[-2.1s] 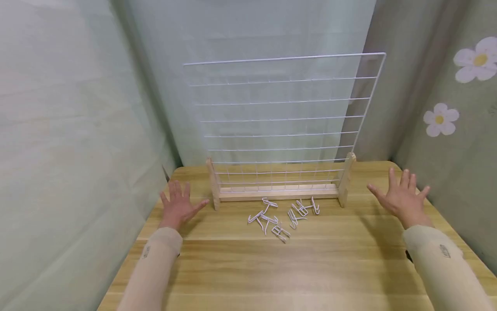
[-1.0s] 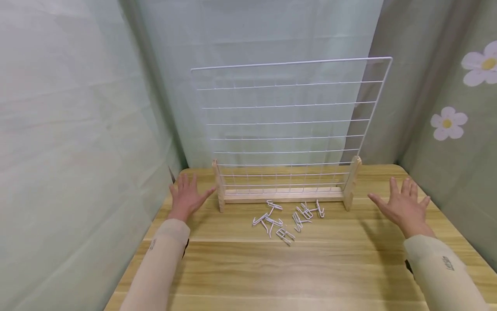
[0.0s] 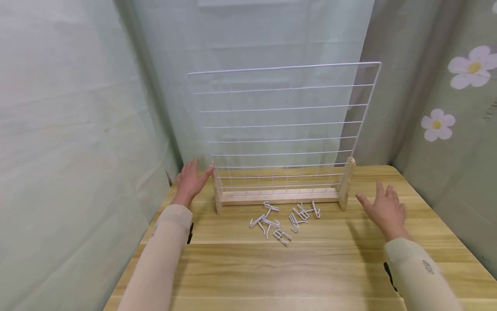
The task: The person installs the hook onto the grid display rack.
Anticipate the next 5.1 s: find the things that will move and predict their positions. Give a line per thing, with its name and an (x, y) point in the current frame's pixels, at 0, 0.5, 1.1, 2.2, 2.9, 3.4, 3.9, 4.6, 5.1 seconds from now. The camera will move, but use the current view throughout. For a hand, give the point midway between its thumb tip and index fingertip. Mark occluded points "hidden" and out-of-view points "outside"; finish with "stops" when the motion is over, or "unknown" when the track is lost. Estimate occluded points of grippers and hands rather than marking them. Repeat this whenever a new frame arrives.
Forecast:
right hand: (363, 188) (357, 191) (335, 201) (311, 212) (316, 212) (325, 210) (313, 212) stops

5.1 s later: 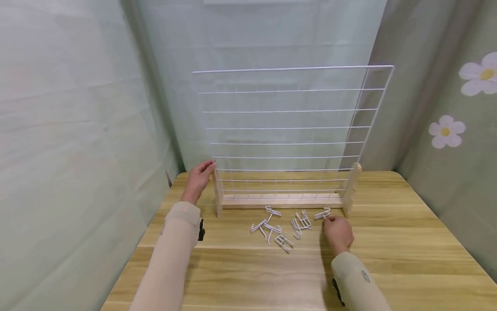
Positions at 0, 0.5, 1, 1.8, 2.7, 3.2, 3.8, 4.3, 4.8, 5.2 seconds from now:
white metal hook: (323, 214) (327, 209) (332, 197) (331, 184) (329, 188) stops
right hand: (319, 221) (322, 215) (326, 202) (326, 190) (323, 198) (319, 208) (303, 210) (297, 214) stops

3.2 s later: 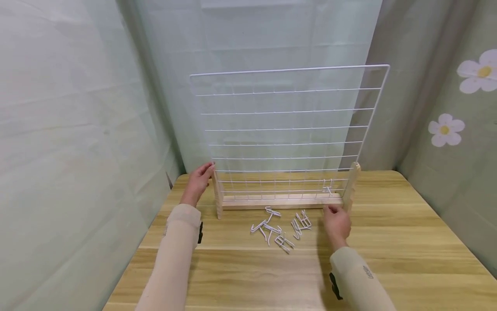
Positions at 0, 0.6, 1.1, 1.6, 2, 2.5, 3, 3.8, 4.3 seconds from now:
white metal hook: (304, 219) (304, 219) (303, 221) (303, 220) (307, 220) (306, 219) (306, 217) (312, 204) (313, 194)
right hand: (319, 208) (302, 210) (296, 214) (298, 213) (300, 214) (301, 216) (302, 215) (306, 207) (307, 195)

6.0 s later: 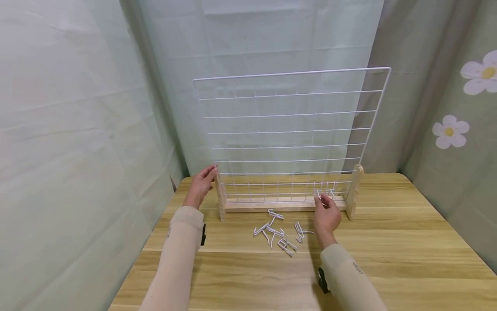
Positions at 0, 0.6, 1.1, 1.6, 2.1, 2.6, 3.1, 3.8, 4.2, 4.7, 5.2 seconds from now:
white metal hook: (300, 232) (300, 232) (300, 232) (300, 232) (300, 232) (300, 232) (300, 231) (300, 232) (301, 232) (302, 230) (301, 214)
right hand: (311, 197) (314, 203) (311, 206) (307, 215) (307, 222) (299, 229) (295, 233) (296, 236) (296, 235) (297, 229) (295, 216)

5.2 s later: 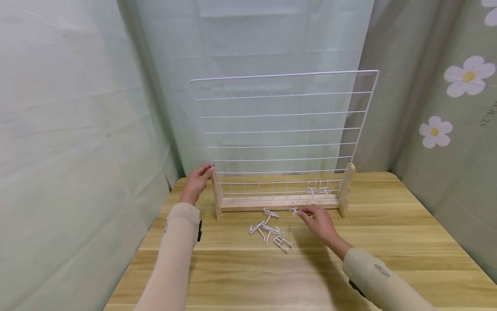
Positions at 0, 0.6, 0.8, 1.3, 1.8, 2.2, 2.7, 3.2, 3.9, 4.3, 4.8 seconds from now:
white metal hook: (296, 211) (303, 191) (312, 185) (327, 172) (332, 163) (333, 161) (331, 165) stops
right hand: (290, 213) (298, 195) (305, 188) (320, 174) (325, 165) (326, 164) (325, 167) (324, 173) (318, 180) (311, 185) (297, 196)

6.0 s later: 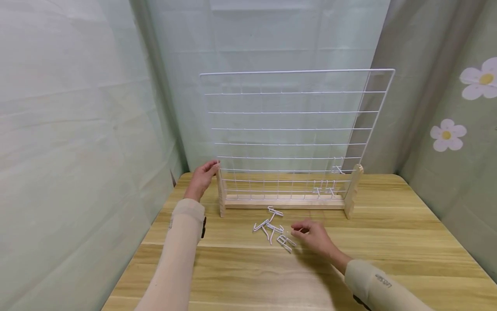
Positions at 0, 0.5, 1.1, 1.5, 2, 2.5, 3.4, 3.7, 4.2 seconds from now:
white metal hook: (287, 243) (287, 243) (286, 242) (289, 242) (289, 239) (292, 238) (302, 207) (306, 199) (315, 185)
right hand: (283, 231) (278, 240) (276, 240) (280, 238) (282, 238) (282, 237) (295, 208) (301, 200) (309, 188)

